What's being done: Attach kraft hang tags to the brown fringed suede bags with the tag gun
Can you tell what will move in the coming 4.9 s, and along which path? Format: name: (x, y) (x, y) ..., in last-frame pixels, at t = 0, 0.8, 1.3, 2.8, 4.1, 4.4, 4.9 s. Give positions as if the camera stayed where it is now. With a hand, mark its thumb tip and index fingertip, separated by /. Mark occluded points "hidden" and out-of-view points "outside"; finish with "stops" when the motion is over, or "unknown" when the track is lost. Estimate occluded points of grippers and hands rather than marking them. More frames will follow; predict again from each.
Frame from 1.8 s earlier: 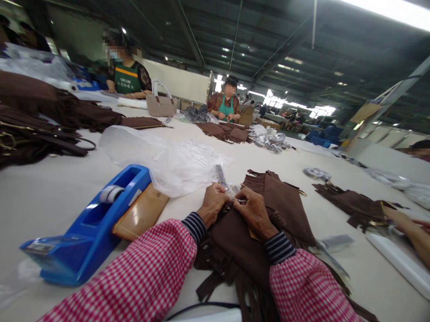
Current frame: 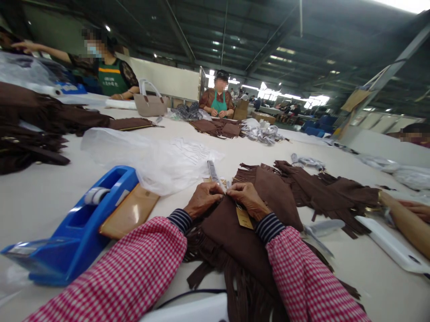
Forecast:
brown fringed suede bag: (234, 246) (233, 241) (233, 241) (231, 241) (229, 235) (228, 238) (241, 244)
kraft hang tag with string: (244, 217) (244, 219) (244, 219) (242, 219) (227, 199) (227, 199) (230, 202)
left hand: (222, 197)/(223, 196) (226, 197)/(221, 191) (226, 197)/(220, 191) (220, 193)/(217, 188) (214, 176)/(210, 172) (222, 187)/(222, 187) (217, 178)/(217, 182)
right hand: (227, 193)/(229, 196) (230, 194)/(227, 197) (229, 193)/(226, 195) (229, 195)/(224, 189) (219, 183)/(218, 189) (221, 180)/(219, 185) (232, 206)/(225, 195)

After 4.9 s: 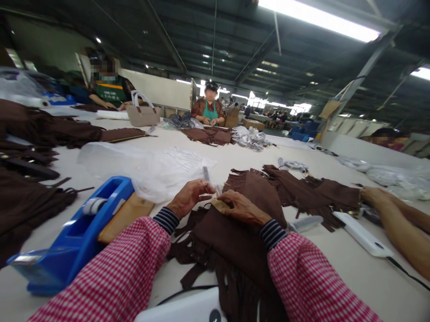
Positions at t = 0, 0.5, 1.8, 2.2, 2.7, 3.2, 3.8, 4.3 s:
brown fringed suede bag: (232, 243) (231, 238) (248, 250) (252, 251) (246, 243) (236, 240) stops
kraft hang tag with string: (221, 206) (219, 191) hidden hidden hidden hidden hidden hidden
left hand: (208, 183)/(209, 188) (209, 189)/(211, 185) (216, 201)/(205, 210) (228, 209)/(224, 201) (215, 217)/(214, 202) (212, 219)/(208, 206) stops
right hand: (223, 209)/(216, 200) (223, 196)/(220, 200) (306, 260)/(309, 274) (300, 262)/(303, 270) (270, 211)/(267, 213) (225, 193)/(223, 194) (228, 192)/(225, 191) unknown

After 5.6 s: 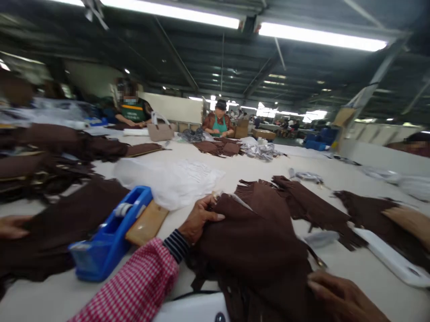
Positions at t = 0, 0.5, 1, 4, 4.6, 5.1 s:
brown fringed suede bag: (267, 204) (267, 204) (267, 204) (249, 238) (243, 248) (241, 249)

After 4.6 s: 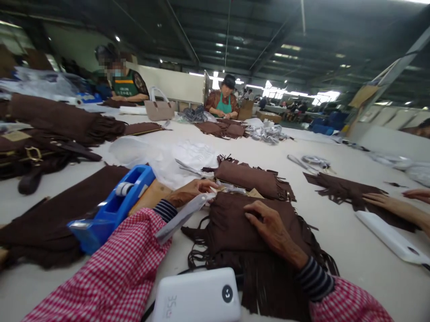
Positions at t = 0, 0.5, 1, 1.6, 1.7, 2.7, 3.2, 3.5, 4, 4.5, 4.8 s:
brown fringed suede bag: (249, 228) (247, 229) (247, 228) (253, 229) (252, 229) (254, 227) (256, 227) (257, 228) (259, 228) (259, 228) (268, 232)
kraft hang tag with string: hidden hidden hidden hidden hidden hidden hidden hidden hidden (263, 190) (280, 181)
left hand: (214, 200)/(220, 189) (211, 204)/(217, 191) (209, 213)/(220, 189) (205, 182)/(205, 181) (205, 184)/(204, 181) (221, 186)/(216, 183) unknown
right hand: (248, 214)/(244, 212) (247, 216)/(242, 217) (247, 216)/(242, 217) (247, 216)/(242, 217) (247, 217)/(242, 217) (262, 209)/(255, 204) (420, 276)/(403, 272) (368, 268)/(355, 264) (286, 202)/(284, 201) (264, 194)/(263, 193) (280, 175)/(283, 176)

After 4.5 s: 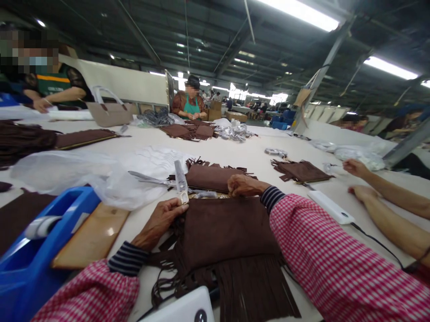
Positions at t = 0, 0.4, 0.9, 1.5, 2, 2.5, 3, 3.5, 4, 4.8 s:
brown fringed suede bag: (228, 233) (237, 234) (235, 237) (231, 244) (227, 242) (223, 240) stops
kraft hang tag with string: (232, 190) (245, 179) (236, 163) (221, 200) (201, 208) hidden hidden hidden hidden hidden
left hand: (191, 206)/(182, 215) (195, 210)/(187, 220) (205, 202)/(205, 194) (207, 209)/(207, 217) (179, 215)/(181, 219) (186, 214)/(186, 213) (184, 215)/(184, 207) (186, 218)/(183, 207) (182, 216)/(179, 206) (180, 222)/(186, 214)
right hand: (234, 194)/(232, 193) (244, 173)/(248, 173) (238, 155)/(243, 156) (223, 198)/(221, 187) (199, 211)/(203, 217) (197, 203)/(198, 208) (193, 207)/(194, 210) (191, 209)/(194, 213) (193, 210)/(192, 212) (193, 211)/(191, 214)

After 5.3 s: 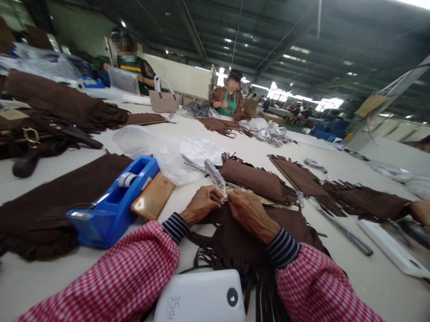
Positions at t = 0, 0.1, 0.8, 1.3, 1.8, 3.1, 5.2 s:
brown fringed suede bag: (255, 238) (255, 238) (249, 235) (249, 234) (250, 236) (248, 233) hidden
kraft hang tag with string: hidden hidden (242, 212) (237, 209) (231, 210) (230, 193) hidden
left hand: (220, 208)/(223, 200) (220, 208)/(223, 199) (220, 186)/(215, 182) (225, 197)/(227, 198) (223, 190)/(222, 195) (225, 196)/(228, 182) (241, 148)/(241, 146)
right hand: (232, 201)/(229, 202) (232, 201)/(229, 201) (222, 195)/(220, 199) (224, 189)/(223, 195) (231, 190)/(232, 195) (228, 193)/(224, 195) (326, 235)/(323, 237)

